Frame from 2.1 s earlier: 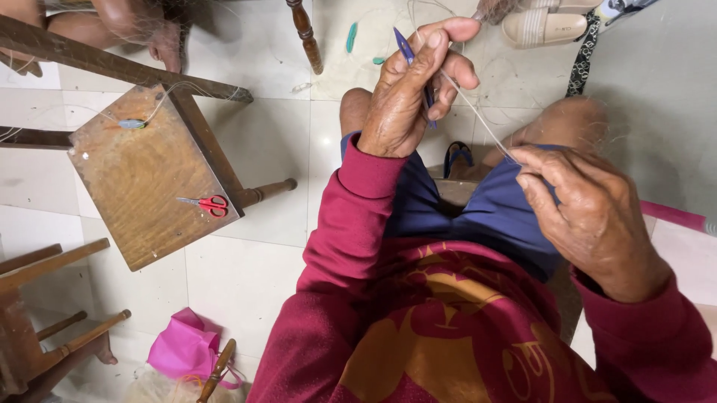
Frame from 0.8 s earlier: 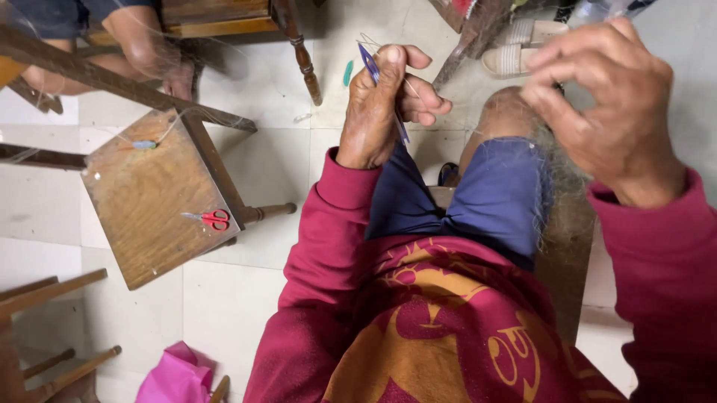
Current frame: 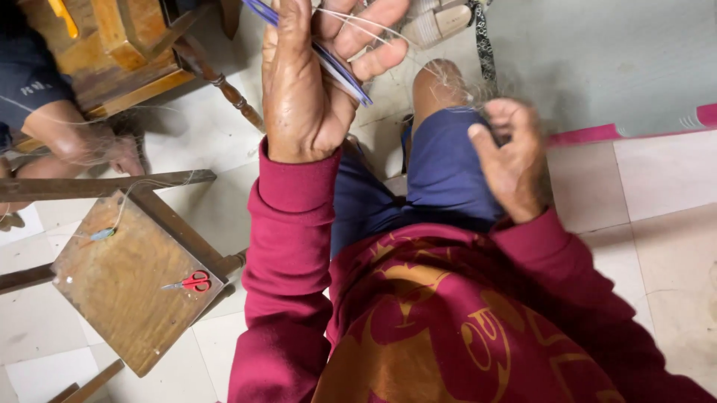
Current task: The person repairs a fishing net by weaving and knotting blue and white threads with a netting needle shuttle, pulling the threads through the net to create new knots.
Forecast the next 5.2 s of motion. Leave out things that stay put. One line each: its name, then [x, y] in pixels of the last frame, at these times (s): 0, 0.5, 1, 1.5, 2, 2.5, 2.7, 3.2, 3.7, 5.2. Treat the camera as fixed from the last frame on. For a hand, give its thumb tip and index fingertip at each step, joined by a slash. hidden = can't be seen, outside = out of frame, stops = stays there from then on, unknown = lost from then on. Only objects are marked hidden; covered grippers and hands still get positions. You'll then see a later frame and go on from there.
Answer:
blue netting needle shuttle: [308, 47] [272, 30] [261, 53] [156, 65] [268, 96] [223, 142] [236, 148] [347, 194] [362, 184] [343, 158]
translucent white fishing net: [476, 98] [572, 108] [529, 33] [532, 109] [526, 81] [471, 157] [471, 153] [458, 147] [464, 186] [469, 154]
left hand: [286, 4]/outside outside [254, 22]/outside [136, 29]/[162, 13] [255, 63]/[279, 61] [210, 114]/[230, 112] [227, 123]/[247, 124] [360, 191]/[377, 197] [381, 182]/[391, 180] [352, 141]/[364, 146]
right hand: [476, 133]/[490, 108] [530, 100]/[529, 93] outside [614, 136]/[603, 132] [642, 80]/[641, 86] [467, 205]/[457, 201] [427, 194]/[418, 198] [440, 174]/[435, 172] [447, 151]/[450, 133] [461, 76]/[462, 50]

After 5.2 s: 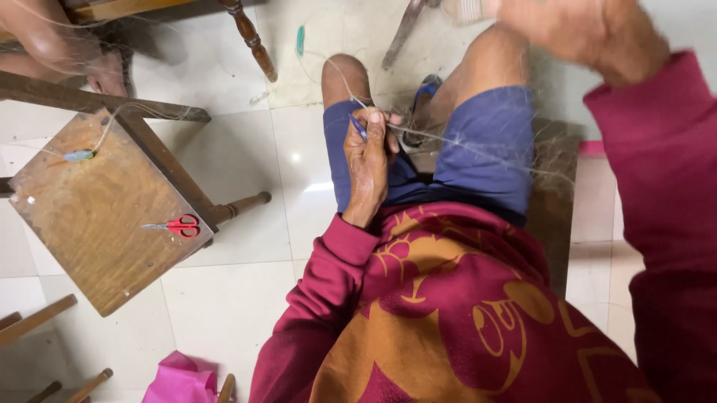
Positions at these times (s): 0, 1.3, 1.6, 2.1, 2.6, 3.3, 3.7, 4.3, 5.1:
blue netting needle shuttle: [361, 130] [379, 95] [383, 97] [441, 72] [494, 51] outside outside outside [361, 44]
translucent white fishing net: [504, 129] [490, 113] [509, 106] [549, 53] [585, 8] [621, 56] outside outside outside
left hand: [371, 111]/[385, 117] [391, 76]/[402, 83] [401, 77]/[409, 82] [471, 54]/[479, 62] [534, 37]/[537, 48] outside outside outside outside/[388, 9]
right hand: [505, 38]/[511, 6] [504, 80]/[518, 26] [518, 75]/outside outside outside [573, 115]/[571, 99] [647, 98]/[715, 34] [642, 211]/[615, 197] outside

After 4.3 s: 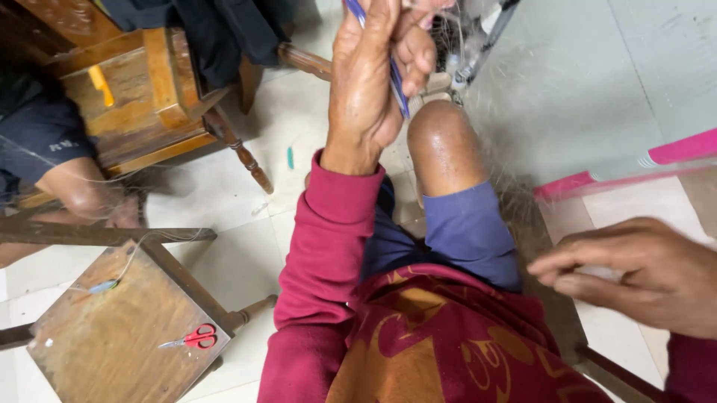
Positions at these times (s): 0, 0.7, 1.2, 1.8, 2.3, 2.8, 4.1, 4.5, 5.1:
blue netting needle shuttle: [379, 47] [317, 164] [354, 181] [350, 192] [362, 232] [421, 201] [384, 216] [344, 228] [334, 217]
translucent white fishing net: [493, 101] [450, 70] [491, 127] [488, 146] [490, 142] [515, 137] [512, 145] [509, 137] [532, 143]
left hand: [376, 2]/outside [320, 134]/[334, 141] [354, 141]/[372, 149] [352, 161]/[360, 150] [366, 207]/[374, 201] [437, 197]/[449, 195] [385, 185]/[397, 184] [337, 200]/[348, 204] [322, 194]/[334, 191]
right hand: [559, 275]/[540, 263] [549, 69]/outside unknown

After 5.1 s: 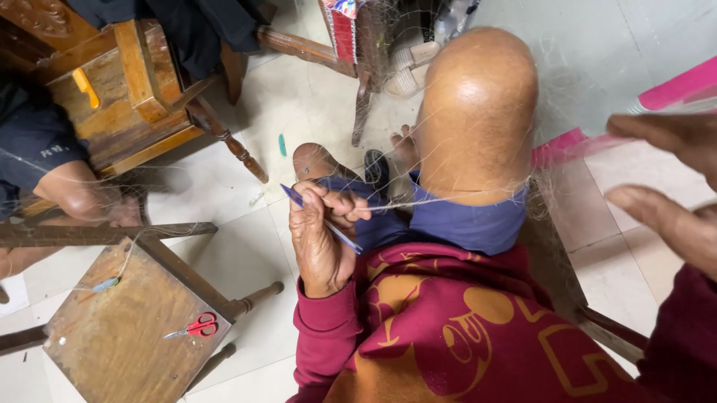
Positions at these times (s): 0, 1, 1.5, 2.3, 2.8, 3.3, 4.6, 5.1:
blue netting needle shuttle: [322, 218] [300, 191] [284, 203] [297, 196] [346, 170] [341, 225] [406, 182] [387, 197]
translucent white fishing net: [515, 123] [505, 102] [515, 101] [500, 106] [495, 107] [487, 104] [491, 101] [495, 114]
left hand: [307, 197]/[320, 192] [283, 167]/[303, 164] [265, 179]/[281, 173] [279, 175]/[291, 172] [337, 145]/[347, 137] [329, 198]/[344, 189] [424, 167]/[420, 174] [382, 172]/[383, 170]
right hand: [612, 196]/[624, 120] [634, 39]/outside [691, 37]/outside [563, 45]/[572, 41] [556, 41]/[563, 55] [557, 45]/[564, 52] unknown

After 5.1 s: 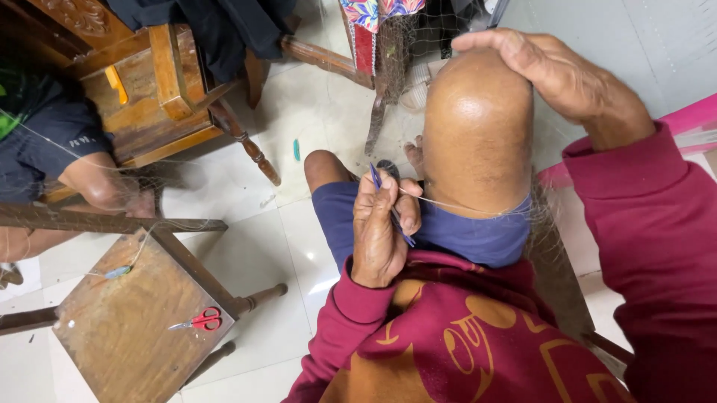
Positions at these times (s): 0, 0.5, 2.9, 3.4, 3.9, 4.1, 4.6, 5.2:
blue netting needle shuttle: [391, 205] [378, 199] [366, 186] [361, 209] [359, 201] [362, 205] [378, 201] [383, 202]
translucent white fishing net: [499, 129] [487, 127] [491, 124] [485, 119] [487, 122] [484, 128] [493, 125] [503, 131]
left hand: [387, 181]/[389, 179] [373, 177]/[374, 176] [358, 162]/[360, 165] [355, 189]/[358, 188] [352, 182]/[355, 186] [355, 184]/[358, 190] [376, 181]/[381, 183] [378, 178]/[385, 182]
right hand: [512, 42]/[465, 40] [523, 119]/outside unknown

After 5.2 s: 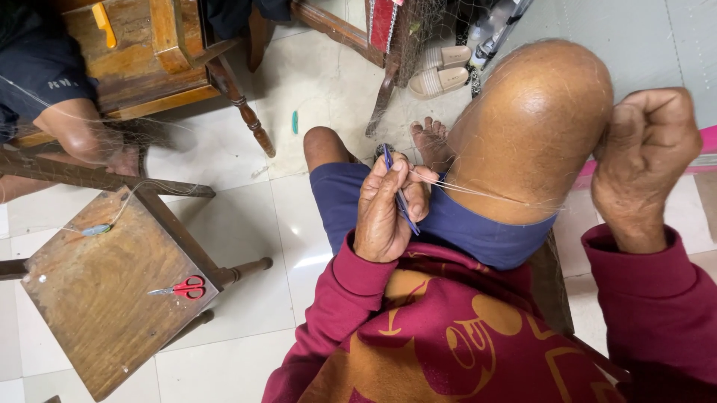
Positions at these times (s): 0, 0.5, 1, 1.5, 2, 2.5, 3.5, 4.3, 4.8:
blue netting needle shuttle: [400, 190] [402, 187] [398, 196] [399, 193] [403, 188] [414, 184] [407, 194] [368, 209] [367, 182]
translucent white fishing net: [538, 123] [539, 124] [533, 116] [537, 120] [537, 125] [539, 131] [544, 122] [554, 130] [546, 130]
left hand: [396, 164]/[403, 169] [400, 161]/[406, 164] [398, 173]/[401, 175] [396, 170]/[402, 174] [401, 163]/[409, 164] [412, 154]/[417, 157] [408, 169]/[413, 170] [356, 192]/[379, 192] [331, 157]/[360, 151]
right hand: [621, 110]/[627, 117] [613, 129]/[620, 120] [649, 100]/[648, 105] [610, 115]/[611, 124] [628, 118]/[641, 93] [551, 261]/[539, 248] [508, 211]/[486, 189] [509, 217]/[493, 198] [495, 220]/[483, 200]

